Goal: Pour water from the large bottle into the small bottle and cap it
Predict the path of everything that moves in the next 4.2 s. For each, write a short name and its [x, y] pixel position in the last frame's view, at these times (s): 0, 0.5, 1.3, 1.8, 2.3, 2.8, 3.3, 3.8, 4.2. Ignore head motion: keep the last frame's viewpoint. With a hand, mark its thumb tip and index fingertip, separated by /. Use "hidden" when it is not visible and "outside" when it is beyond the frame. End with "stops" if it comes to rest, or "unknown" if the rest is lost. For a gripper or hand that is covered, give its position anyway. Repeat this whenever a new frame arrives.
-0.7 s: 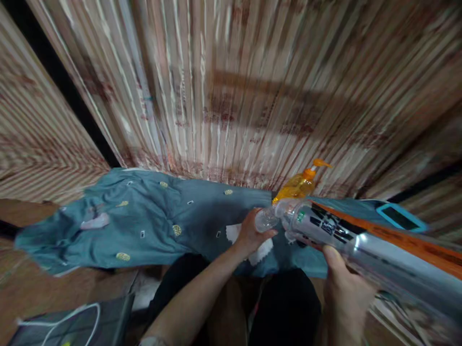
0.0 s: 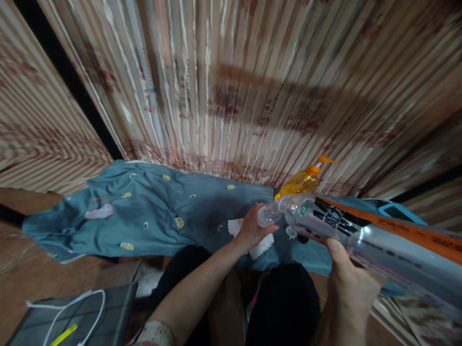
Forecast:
right hand: [326, 236]/[352, 229] [326, 240]/[356, 230] [324, 233]/[355, 226] [323, 235]/[352, 228] [330, 238]/[358, 232] [330, 235]/[360, 224] [327, 238]/[355, 233] stops

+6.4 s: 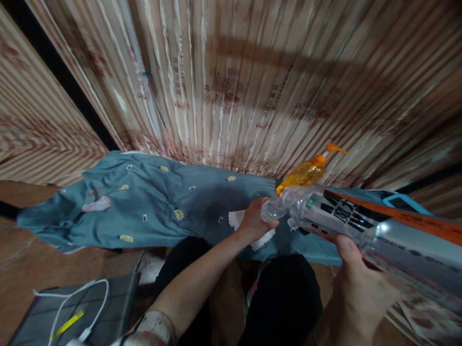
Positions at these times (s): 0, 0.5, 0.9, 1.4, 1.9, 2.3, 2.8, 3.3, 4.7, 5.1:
large clear bottle with orange and silver label: [374, 235] [376, 234] [375, 232] [376, 227] [375, 222] [377, 223] [380, 220] [380, 211] [376, 210] [377, 209]
right hand: [331, 234]/[359, 229] [333, 231]/[366, 225] [332, 230]/[360, 224] [330, 227]/[355, 223] [332, 223]/[366, 216] [337, 221]/[394, 212] [344, 221]/[373, 209] [344, 215]/[366, 201] [339, 214]/[378, 199] [336, 215]/[380, 199]

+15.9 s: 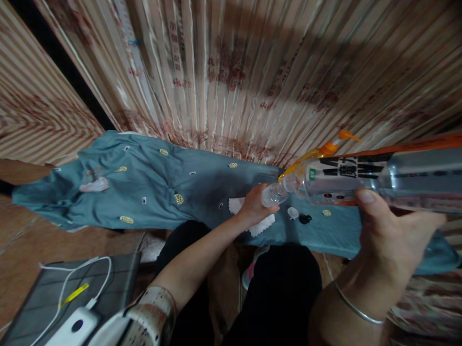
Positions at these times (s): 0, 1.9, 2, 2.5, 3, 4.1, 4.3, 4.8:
large clear bottle with orange and silver label: [375, 177] [362, 161] [361, 161] [359, 160] [387, 186] [321, 212] [317, 221] [288, 243]
left hand: [279, 208]/[275, 190] [278, 208]/[274, 189] [278, 208]/[274, 188] [279, 208]/[274, 188] [279, 208]/[273, 186] [274, 214]/[255, 174] [286, 234]/[268, 186] [297, 278]/[286, 225]
right hand: [351, 191]/[406, 183] [332, 178]/[395, 162] [329, 177]/[387, 161] [328, 176]/[380, 164] [367, 193]/[377, 194] [351, 222]/[324, 212] [344, 233]/[307, 215] [291, 246]/[276, 239]

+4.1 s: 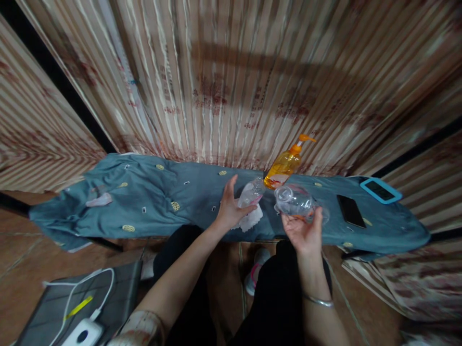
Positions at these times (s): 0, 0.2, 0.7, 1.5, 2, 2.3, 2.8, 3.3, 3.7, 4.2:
large clear bottle with orange and silver label: [297, 203] [295, 211] [271, 231] [229, 203] [204, 169] stops
black bottle cap: [289, 212] [289, 212] [289, 212] [289, 212] [289, 212] [289, 212] [289, 212] [289, 212] [292, 195] [260, 180]
left hand: [256, 208]/[237, 176] [265, 221]/[247, 183] [276, 255]/[264, 213] [235, 219]/[221, 188] [211, 173]/[195, 160] [212, 176]/[194, 161] [206, 177]/[182, 161] [261, 211]/[241, 178] [256, 209]/[244, 185] [253, 206]/[248, 191]
right hand: [319, 207]/[300, 202] [314, 216]/[287, 207] [275, 235]/[263, 230] [260, 240]/[235, 260] [257, 236]/[233, 249] [255, 235]/[232, 247] [263, 233]/[254, 231] [284, 213]/[289, 202] [286, 196]/[288, 192] [264, 185]/[254, 180]

